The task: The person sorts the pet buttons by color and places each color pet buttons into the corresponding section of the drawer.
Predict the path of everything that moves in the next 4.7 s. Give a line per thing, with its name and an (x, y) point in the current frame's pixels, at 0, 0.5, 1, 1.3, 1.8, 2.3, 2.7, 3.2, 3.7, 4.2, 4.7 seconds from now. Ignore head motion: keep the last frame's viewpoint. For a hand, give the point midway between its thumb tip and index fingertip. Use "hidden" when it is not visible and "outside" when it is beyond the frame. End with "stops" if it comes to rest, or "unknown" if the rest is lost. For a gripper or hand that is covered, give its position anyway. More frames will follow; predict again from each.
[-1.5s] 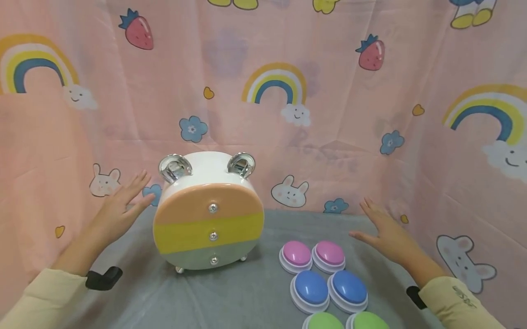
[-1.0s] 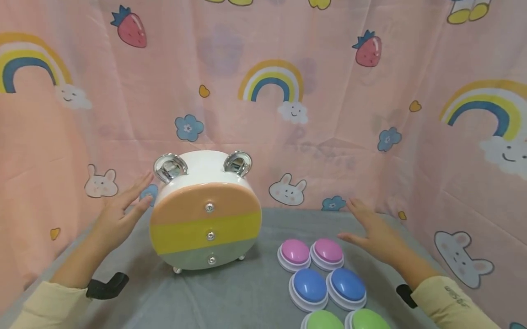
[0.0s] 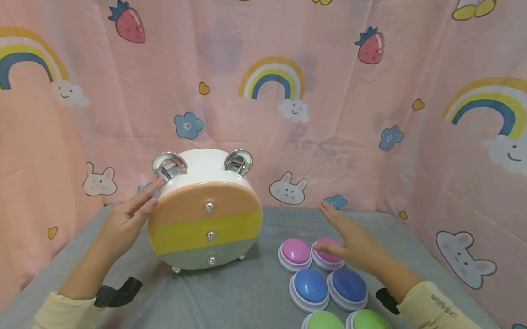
orange drawer with silver knob: (207, 203) (207, 203) (207, 203) (207, 203) (207, 203) (207, 203) (207, 203) (207, 203) (207, 203) (207, 206) (209, 215)
right hand: (322, 223) (304, 227) (279, 234) (266, 234) (245, 229) (231, 219) (223, 214) (217, 208) (215, 205) (216, 211) (217, 226)

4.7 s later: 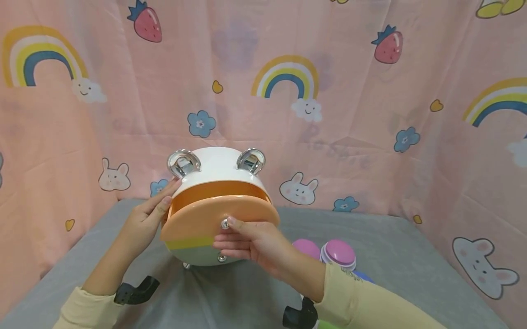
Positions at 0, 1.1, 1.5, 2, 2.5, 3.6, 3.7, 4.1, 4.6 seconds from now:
orange drawer with silver knob: (221, 213) (221, 232) (221, 237) (221, 240) stops
right hand: (230, 224) (231, 252) (233, 260) (234, 264) (234, 266) (312, 225) (314, 220) (315, 214) (310, 223)

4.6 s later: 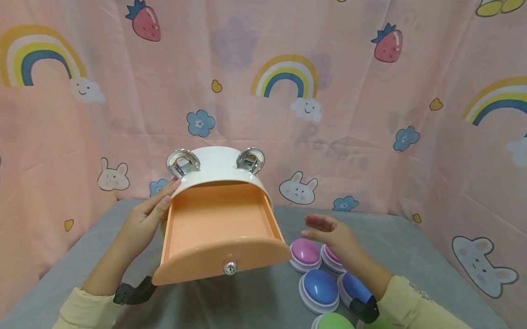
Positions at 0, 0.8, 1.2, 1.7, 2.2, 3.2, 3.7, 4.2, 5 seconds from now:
pink pet button: (306, 254) (306, 254) (306, 254) (305, 254) (302, 245) (303, 204) (288, 201) (264, 202) (215, 213)
right hand: (310, 222) (310, 236) (310, 243) (309, 250) (307, 240) (311, 197) (296, 193) (273, 193) (224, 203)

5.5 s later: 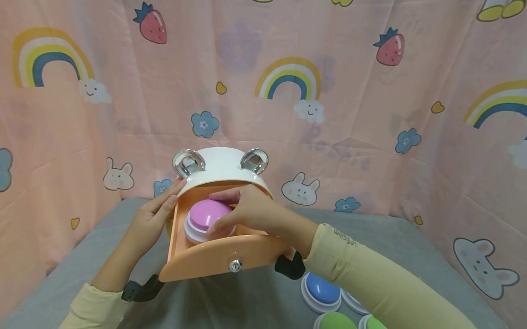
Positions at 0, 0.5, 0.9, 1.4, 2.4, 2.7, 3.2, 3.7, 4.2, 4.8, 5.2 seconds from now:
pink pet button: (208, 221) (205, 227) stops
right hand: (215, 212) (210, 221) (209, 221) (209, 222) (271, 195) (300, 196) (332, 203) (356, 210) (360, 226) (356, 238) (355, 242)

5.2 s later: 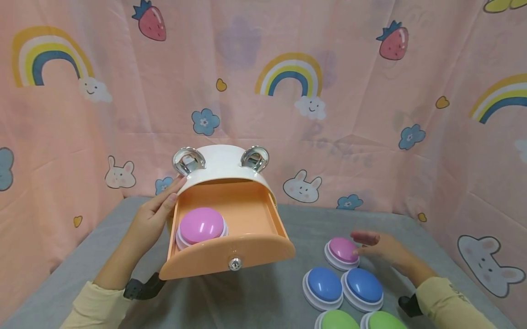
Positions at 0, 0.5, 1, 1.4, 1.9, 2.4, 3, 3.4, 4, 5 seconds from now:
pink pet button: (343, 253) (343, 253) (342, 253) (342, 247) (339, 219) (322, 216) (304, 204) (290, 202) (268, 203) (251, 214)
right hand: (357, 240) (353, 245) (350, 249) (351, 243) (348, 216) (332, 210) (316, 200) (303, 197) (279, 198) (263, 208)

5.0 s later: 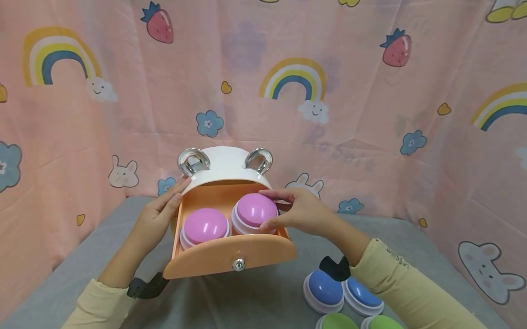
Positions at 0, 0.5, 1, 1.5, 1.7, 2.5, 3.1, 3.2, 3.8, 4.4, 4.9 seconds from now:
orange drawer with silver knob: (231, 238) (231, 238) (231, 238) (231, 238) (231, 238) (231, 238) (231, 238) (230, 238) (231, 236) (231, 228) (229, 221)
right hand: (267, 209) (265, 214) (265, 216) (271, 205) (277, 207) (257, 276) (246, 272) (245, 271) (242, 265) (240, 250) (236, 240)

